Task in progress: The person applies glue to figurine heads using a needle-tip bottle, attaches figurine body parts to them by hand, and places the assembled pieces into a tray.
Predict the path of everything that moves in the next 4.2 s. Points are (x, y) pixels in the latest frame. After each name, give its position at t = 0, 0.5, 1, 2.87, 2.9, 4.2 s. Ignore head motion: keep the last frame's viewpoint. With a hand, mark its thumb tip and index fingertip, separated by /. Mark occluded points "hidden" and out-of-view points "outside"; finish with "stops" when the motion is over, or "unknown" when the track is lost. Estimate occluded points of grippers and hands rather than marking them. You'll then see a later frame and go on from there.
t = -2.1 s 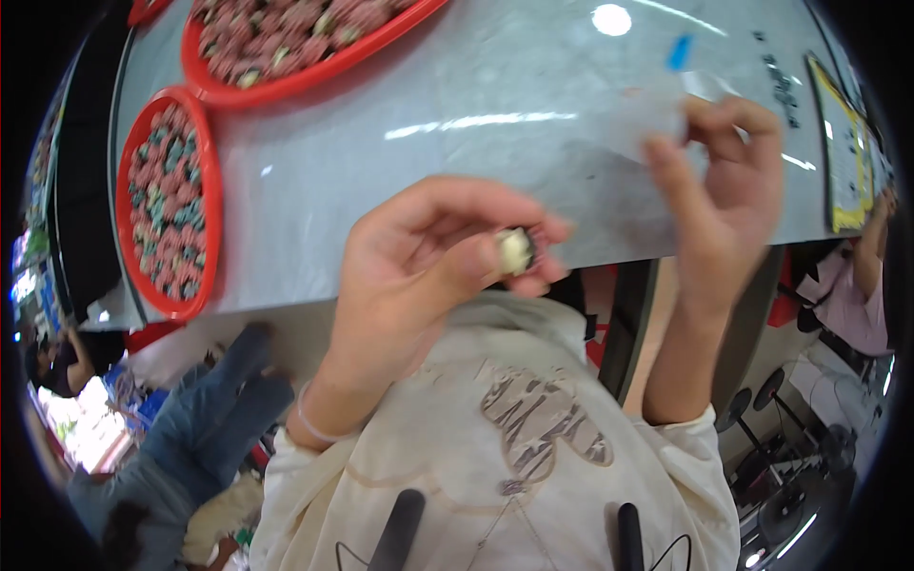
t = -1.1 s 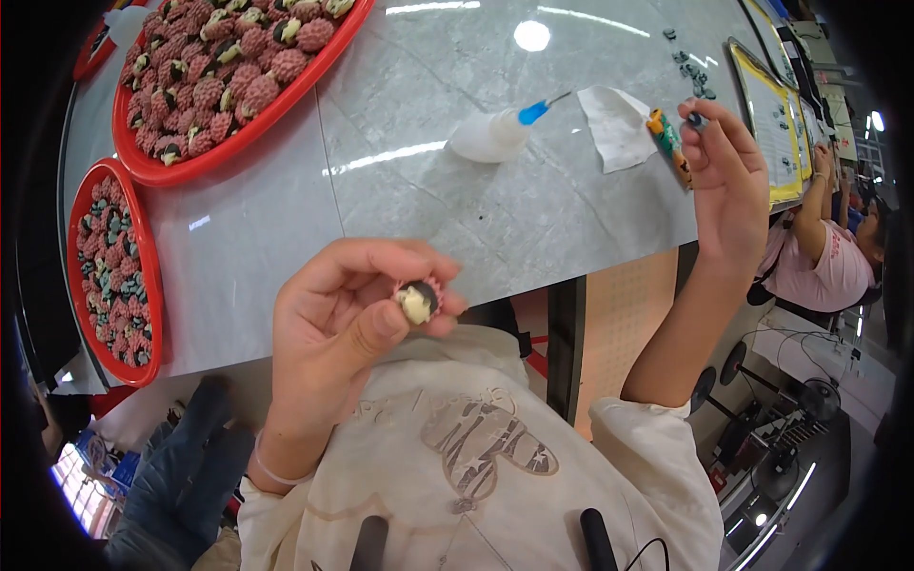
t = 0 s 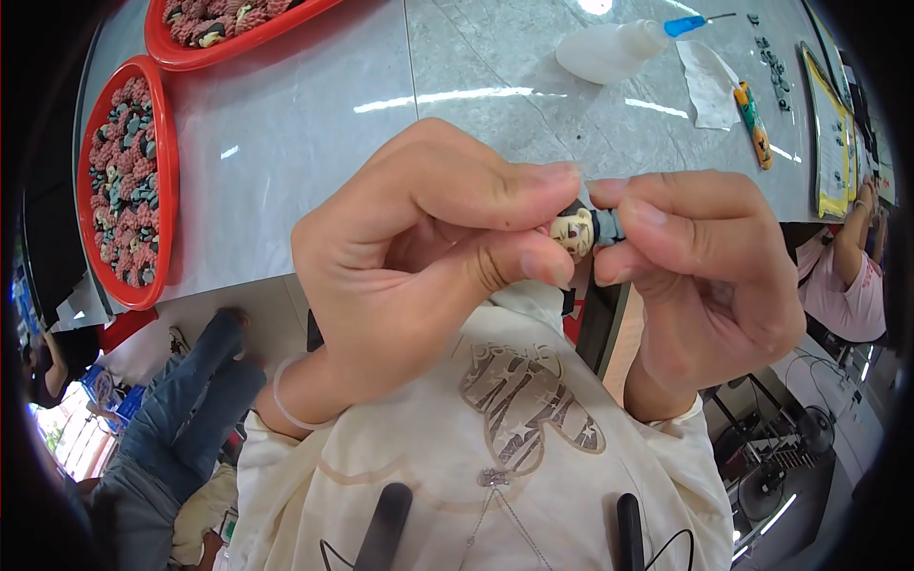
needle-tip glue bottle: (611, 50) (611, 50) (611, 50) (773, 189) (770, 187) (744, 265)
pink figurine head: (571, 231) (152, 147) hidden hidden hidden hidden
pink figurine head: hidden hidden hidden (474, 182) (479, 184) (488, 213)
left hand: (565, 297)/(536, 193) (173, 171)/(197, 104) (126, 200)/(122, 168) (486, 223)/(477, 135) (487, 221)/(482, 137) (484, 233)/(487, 150)
right hand: (606, 250)/(641, 223) (609, 271)/(637, 172) (652, 188)/(662, 159) (817, 248)/(758, 109) (817, 244)/(755, 109) (800, 316)/(815, 195)

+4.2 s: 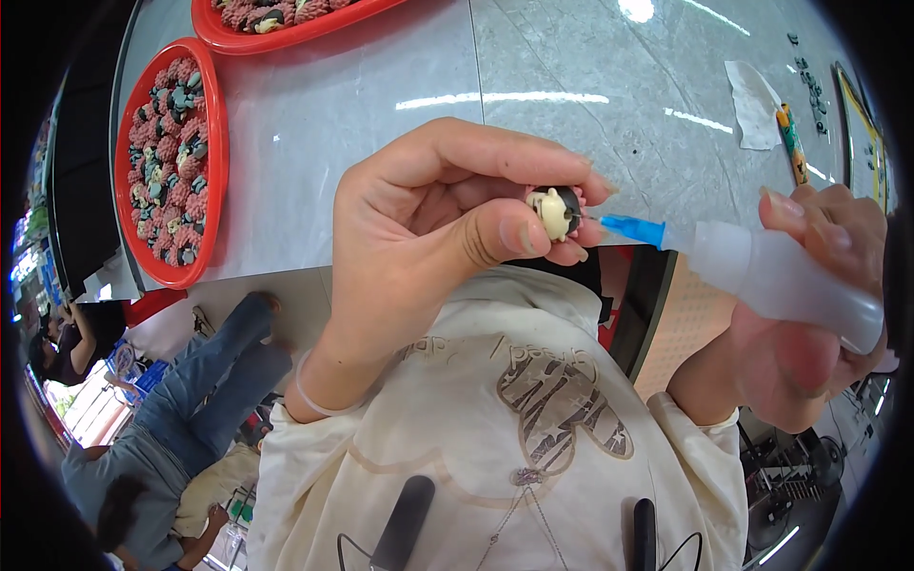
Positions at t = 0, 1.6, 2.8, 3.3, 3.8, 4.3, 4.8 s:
needle-tip glue bottle: (778, 278) (662, 83) (662, 83) (662, 83) (662, 83) (662, 83) (716, 112)
pink figurine head: (556, 211) (618, 205) (636, 250) (205, 108) hidden hidden hidden
blue-gray figurine body: hidden (818, 209) (666, 258) (223, 99) hidden hidden hidden
pink figurine head: hidden hidden hidden hidden hidden outside (448, 153)
left hand: (557, 228)/(554, 152) (613, 226)/(602, 144) (618, 312)/(603, 219) (232, 127)/(243, 75) (179, 62)/(187, 27) outside (436, 175)/(462, 125)
right hand: (824, 333)/(844, 218) (842, 205)/(820, 172) (638, 261)/(677, 238) (661, 354)/(684, 213) (703, 202)/(719, 173) (750, 154)/(761, 131) (713, 127)/(707, 69)

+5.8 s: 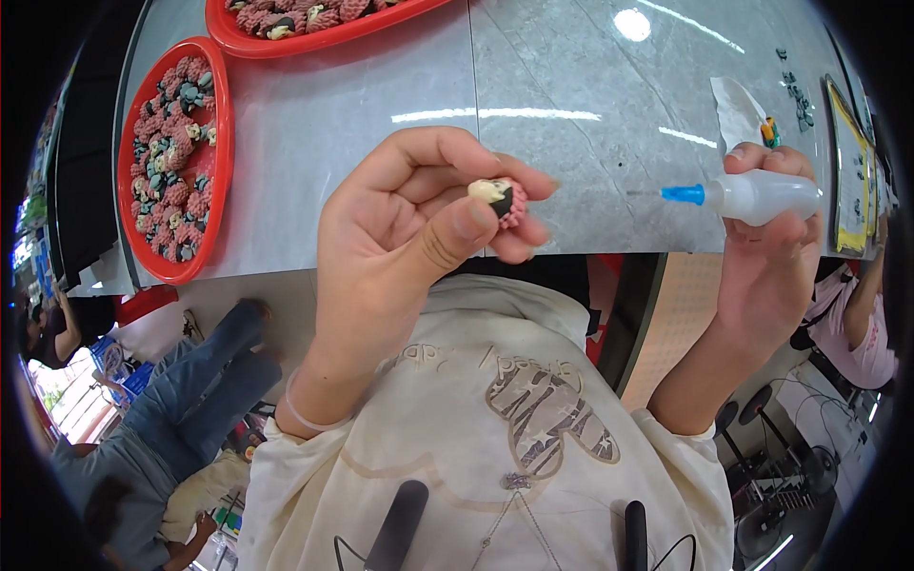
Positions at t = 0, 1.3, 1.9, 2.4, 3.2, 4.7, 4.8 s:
needle-tip glue bottle: (761, 197) (738, 232) (740, 294) (710, 149) (684, 115) stops
pink figurine head: (498, 201) (547, 231) (554, 247) (556, 234) (557, 234) (613, 264) (614, 268)
left hand: (496, 212)/(497, 159) (545, 239)/(545, 182) (554, 251)/(553, 201) (549, 244)/(548, 191) (560, 236)/(543, 203) (619, 284)/(593, 206) (619, 287)/(590, 208)
right hand: (794, 233)/(760, 147) (798, 274)/(741, 168) (767, 398)/(793, 245) (736, 168)/(752, 140) (809, 132)/(812, 127) (670, 311)/(700, 251) (660, 308)/(694, 262)

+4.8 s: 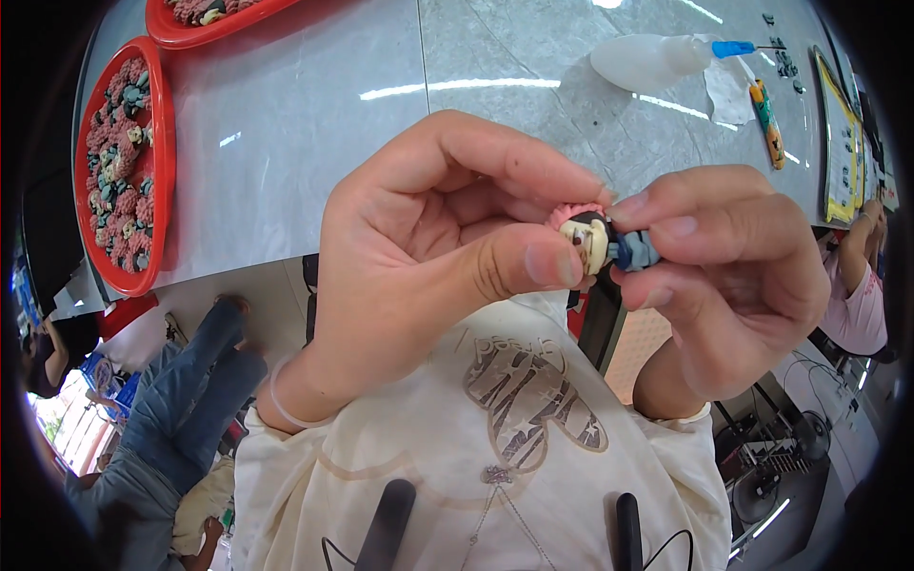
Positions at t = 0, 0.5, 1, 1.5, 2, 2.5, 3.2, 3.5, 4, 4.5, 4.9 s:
needle-tip glue bottle: (648, 61) (648, 61) (648, 61) (648, 61) (648, 61) (648, 61) (824, 219) (815, 242) (806, 280) (766, 309) (808, 148)
pink figurine head: (583, 237) (585, 241) (92, 175) hidden hidden hidden hidden hidden hidden hidden hidden
pink figurine head: hidden hidden hidden hidden hidden hidden (465, 179) (518, 206) (538, 204) (515, 196) (540, 180)
left hand: (588, 263)/(551, 165) (581, 326)/(543, 217) (118, 162)/(112, 122) (125, 146)/(125, 119) unknown
right hand: (644, 283)/(685, 227) (619, 244)/(652, 234) (701, 277)/(721, 172) (704, 187)/(720, 155) (694, 179)/(709, 157) (691, 100)/(700, 52) (812, 327)/(807, 140) (832, 354)/(808, 156) (834, 336)/(841, 183) (814, 306)/(832, 203) (795, 183)/(801, 130)

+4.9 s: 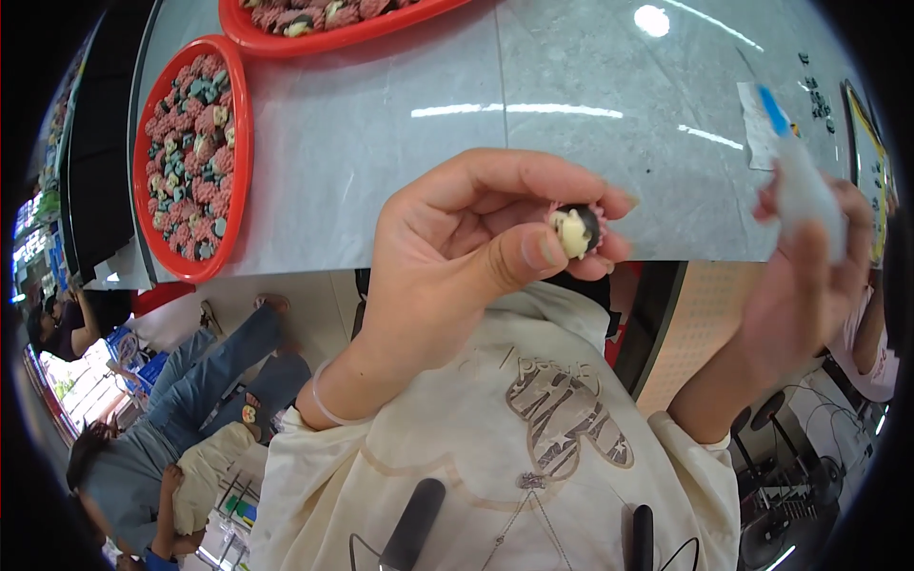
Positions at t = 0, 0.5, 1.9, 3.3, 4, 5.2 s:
needle-tip glue bottle: (805, 197) (708, 138) stops
pink figurine head: (577, 230) (544, 226) (548, 240) (589, 282) (595, 296) (177, 185)
blue-gray figurine body: hidden hidden (721, 232) (666, 302) (622, 299) hidden
left hand: (561, 242)/(557, 178) (541, 228)/(538, 190) (539, 257)/(548, 185) (587, 304)/(580, 218) (585, 343)/(576, 264) (189, 190)/(179, 170)
right hand: (798, 226)/(810, 175) (765, 128)/(780, 93) (716, 245)/(730, 225) (666, 335)/(695, 272) (624, 291)/(641, 288) (650, 250)/(678, 241)

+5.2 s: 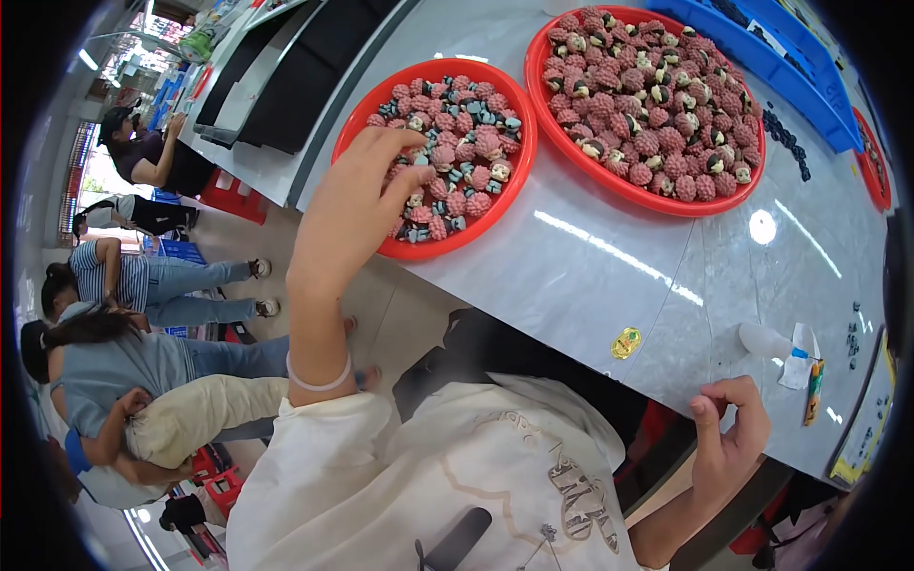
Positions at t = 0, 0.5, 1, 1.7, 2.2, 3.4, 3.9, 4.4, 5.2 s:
needle-tip glue bottle: (764, 341) (764, 341) (764, 341) (745, 342) (782, 407) (747, 442) (793, 379) (773, 348) (772, 347)
pink figurine head: hidden hidden hidden (634, 232) (659, 343) (667, 374) (683, 371) (674, 369) (675, 375)
left hand: (427, 169)/(422, 146) (448, 156)/(444, 105) (479, 112)/(481, 80) (635, 253)/(643, 213) (663, 356)/(672, 328) (667, 376)/(682, 348) (679, 371)/(688, 345) (675, 366)/(676, 349) (678, 376)/(679, 354)
right hand: (700, 398)/(718, 399) (702, 392)/(711, 396) (703, 393)/(711, 399) (741, 347)/(764, 318) (782, 441)/(807, 381) (750, 486)/(787, 423) (794, 405)/(815, 377) (752, 362)/(774, 335) (848, 408)/(852, 379)

